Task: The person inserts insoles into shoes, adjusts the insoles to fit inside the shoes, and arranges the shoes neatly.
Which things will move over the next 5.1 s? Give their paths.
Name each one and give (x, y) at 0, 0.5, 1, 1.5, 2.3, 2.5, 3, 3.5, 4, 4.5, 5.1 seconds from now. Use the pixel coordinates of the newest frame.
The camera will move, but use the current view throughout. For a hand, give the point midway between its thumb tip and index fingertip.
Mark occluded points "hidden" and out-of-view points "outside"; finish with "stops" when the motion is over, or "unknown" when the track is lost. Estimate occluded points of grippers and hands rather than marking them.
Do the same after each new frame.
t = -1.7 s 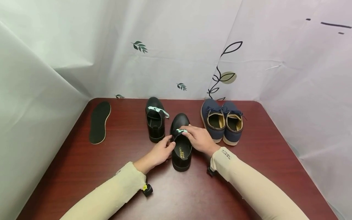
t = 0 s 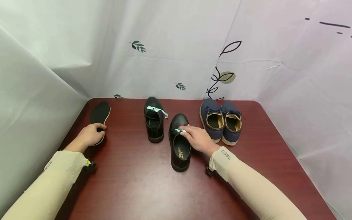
black insole with blue underside: (99, 121) (101, 132) (102, 132) (103, 134) (106, 140) (109, 142) (123, 141) (145, 162) (166, 171) (177, 162) (182, 155)
left hand: (100, 130) (99, 134) (99, 122) (102, 126) (102, 135) (106, 137) (118, 139) (144, 157) (164, 164) (173, 157) (178, 150)

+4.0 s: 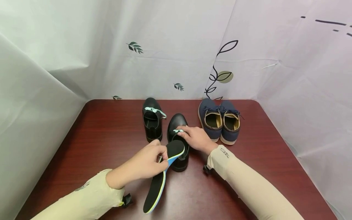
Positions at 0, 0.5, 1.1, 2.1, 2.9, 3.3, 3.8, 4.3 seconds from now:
black insole with blue underside: (163, 171) (175, 162) (180, 155) (182, 160) (182, 158) (180, 163) (176, 168) (176, 162)
left hand: (162, 165) (170, 157) (176, 150) (177, 150) (176, 148) (183, 148) (181, 157) (179, 151)

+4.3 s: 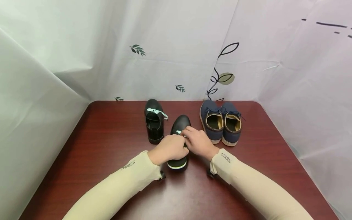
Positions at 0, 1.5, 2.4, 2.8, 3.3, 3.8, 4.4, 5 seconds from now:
left hand: (180, 152) (179, 153) (179, 159) (181, 151) (184, 155) (182, 164) (184, 163) (180, 162)
right hand: (180, 138) (180, 138) (178, 139) (179, 139) (178, 140) (178, 140) (179, 140) (179, 148)

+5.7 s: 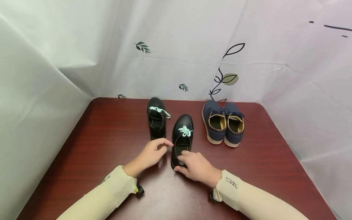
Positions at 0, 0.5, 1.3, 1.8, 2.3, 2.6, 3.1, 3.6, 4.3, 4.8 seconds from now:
black leather shoe with mint laces: (182, 142) (181, 140) (178, 138) (164, 127) (143, 115) (134, 113) (135, 118) (137, 121) stops
left hand: (167, 148) (168, 144) (167, 143) (147, 134) (124, 125) (116, 121) (122, 121) (125, 123) (127, 121) (127, 121)
right hand: (175, 171) (174, 172) (176, 178) (165, 169) (149, 152) (142, 148) (137, 145) (137, 143) (133, 137) (136, 139)

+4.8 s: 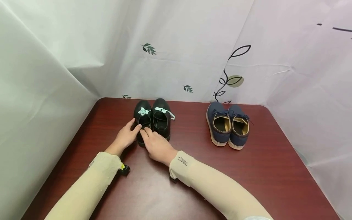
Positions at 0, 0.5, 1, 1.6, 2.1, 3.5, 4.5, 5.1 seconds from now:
left hand: (133, 121) (133, 124) (145, 121) (147, 117) (153, 116) stops
right hand: (141, 139) (154, 140) (191, 124) (221, 117) (226, 117) (229, 117) (229, 116) (226, 116)

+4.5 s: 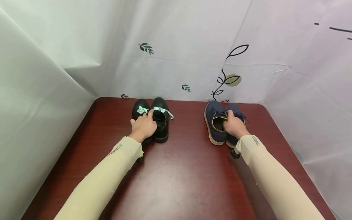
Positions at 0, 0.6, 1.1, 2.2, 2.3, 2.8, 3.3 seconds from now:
black leather shoe with mint laces: (142, 120) (142, 120) (144, 120) (153, 120) stops
black leather shoe with mint laces: (160, 120) (160, 120) (162, 120) (172, 120) stops
navy sneaker with tan lining: (216, 123) (214, 122) (207, 122) (190, 122) stops
navy sneaker with tan lining: (235, 124) (233, 124) (227, 124) (208, 122) stops
left hand: (150, 114) (150, 115) (152, 115) (163, 115) stops
right hand: (226, 115) (224, 116) (217, 115) (197, 114) stops

